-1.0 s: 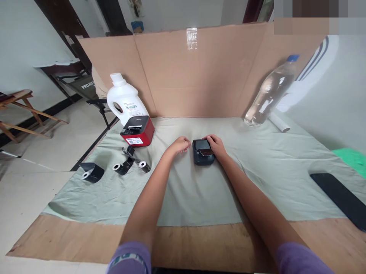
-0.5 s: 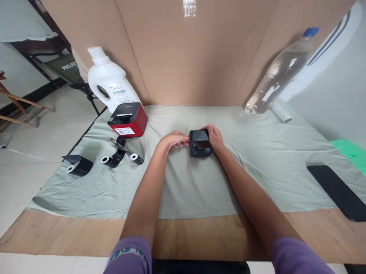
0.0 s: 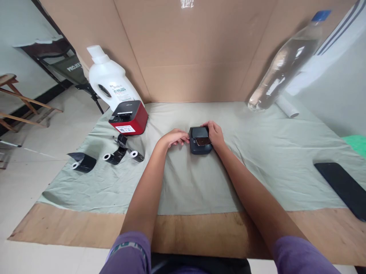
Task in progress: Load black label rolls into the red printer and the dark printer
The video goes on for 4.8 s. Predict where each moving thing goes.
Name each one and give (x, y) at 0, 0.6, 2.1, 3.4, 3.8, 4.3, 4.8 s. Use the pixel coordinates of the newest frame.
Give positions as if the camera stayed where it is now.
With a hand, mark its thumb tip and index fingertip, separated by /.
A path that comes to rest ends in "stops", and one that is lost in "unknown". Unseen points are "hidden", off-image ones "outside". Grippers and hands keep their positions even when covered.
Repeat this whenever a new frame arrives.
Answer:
black label roll with long tail: hidden hidden (200, 137) (200, 137) (200, 135) (189, 121) (83, 169)
left hand: (188, 139)/(188, 140) (192, 139)/(188, 141) (190, 126)/(191, 134) (190, 130)/(191, 130) (190, 129)/(191, 131) (189, 130)/(191, 131) (186, 127)/(189, 130)
right hand: (209, 119)/(203, 128) (211, 119)/(204, 126) (216, 119)/(213, 120) (207, 126)/(208, 129) (202, 137)/(201, 134) (189, 110)/(193, 113) (79, 168)/(83, 163)

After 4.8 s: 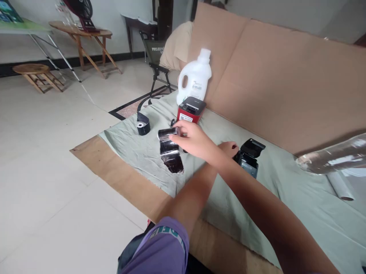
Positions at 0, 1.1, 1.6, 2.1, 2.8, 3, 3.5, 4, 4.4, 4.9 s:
dark portable printer: (249, 161) (249, 161) (249, 161) (249, 161) (249, 161) (249, 161) (250, 166) (250, 169) (250, 169) (244, 167)
black label roll with white core: hidden (167, 138) (200, 123) (259, 154) (253, 160) (249, 164) (245, 165) hidden hidden hidden
black label roll with long tail: (169, 137) (149, 137) stops
right hand: (170, 135)/(171, 133) (170, 137)/(160, 137) (207, 119)/(208, 120) (265, 150)/(259, 146) (259, 158)/(253, 154) (254, 160)/(249, 155) (251, 159)/(249, 156) (257, 161)/(256, 156) (255, 164)/(252, 155) (251, 165)/(250, 157)

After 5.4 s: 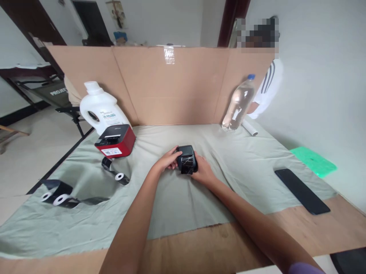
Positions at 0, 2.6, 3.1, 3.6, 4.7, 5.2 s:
dark portable printer: (186, 159) (241, 139) stops
red printer with black lid: (116, 142) (133, 139) (189, 157) (186, 160) stops
left hand: (182, 151)/(177, 147) (123, 140)/(124, 132) (183, 168)/(172, 152) (180, 168)/(170, 153) (179, 175)/(179, 166) (170, 164)/(175, 167)
right hand: (189, 172)/(190, 151) (134, 152)/(142, 131) (191, 176)/(202, 153) (188, 176)/(197, 154) (192, 177)/(198, 158) (192, 175)/(198, 159)

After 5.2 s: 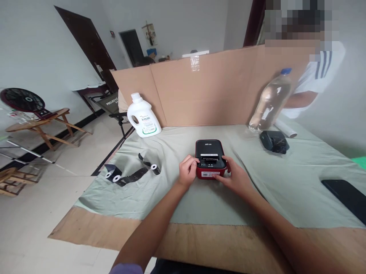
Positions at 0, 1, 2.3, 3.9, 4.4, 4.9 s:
red printer with black lid: (210, 159) (209, 160) (206, 156) (202, 154) (204, 153) (208, 154)
black label roll with long tail: (120, 180) (120, 180) (120, 180) (117, 180) (136, 158) (194, 153)
left hand: (195, 160)/(199, 163) (198, 165)/(201, 159) (204, 167)/(205, 157) (194, 159)/(197, 158) (196, 158)/(198, 158) (187, 159)/(185, 150)
right hand: (215, 173)/(221, 157) (215, 173)/(222, 156) (205, 155)/(207, 152) (106, 178)/(110, 175) (131, 162)/(133, 156) (191, 154)/(188, 150)

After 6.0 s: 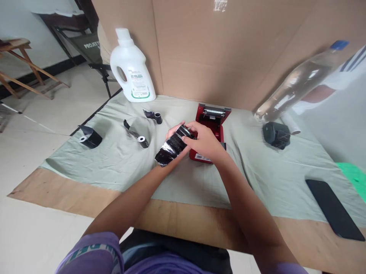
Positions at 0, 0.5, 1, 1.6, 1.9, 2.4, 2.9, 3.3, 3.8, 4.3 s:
black label roll with long tail: (185, 135) (187, 136) (194, 135) (206, 136) (207, 140) (207, 140) hidden hidden hidden hidden
right hand: (185, 138)/(182, 132) (187, 139)/(188, 136) (196, 137)/(198, 138) (210, 137)/(204, 135) (217, 121)/(217, 128) (228, 118)/(228, 120) (222, 137)/(222, 126) (223, 139)/(221, 126) (222, 140)/(221, 127) (225, 136)/(221, 126)

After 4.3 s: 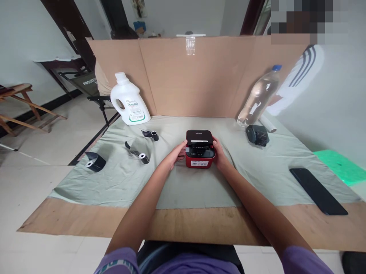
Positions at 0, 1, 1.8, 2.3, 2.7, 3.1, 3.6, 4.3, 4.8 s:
dark portable printer: (257, 135) (257, 135) (257, 135) (257, 135) (257, 135) (257, 135) (257, 135) (256, 135) (233, 139)
red printer with black lid: (200, 149) (199, 150) (199, 150) (198, 149) (148, 125) (134, 129) (136, 128) stops
thin black label roll: (154, 135) (153, 137) (115, 165) stops
left hand: (187, 143)/(188, 149) (150, 139)/(157, 138) (120, 159)/(114, 156) (189, 142)/(190, 141) (137, 121)/(143, 123) (123, 125)/(128, 129) (118, 120)/(119, 121) (214, 208)/(224, 192) (212, 216)/(224, 200)
right hand: (212, 142)/(208, 135) (212, 146)/(209, 138) (212, 146)/(209, 138) (200, 165)/(201, 146) (149, 137)/(150, 121) (136, 140)/(141, 123) (147, 139)/(149, 129) (253, 135)/(270, 126) (225, 139)/(241, 127)

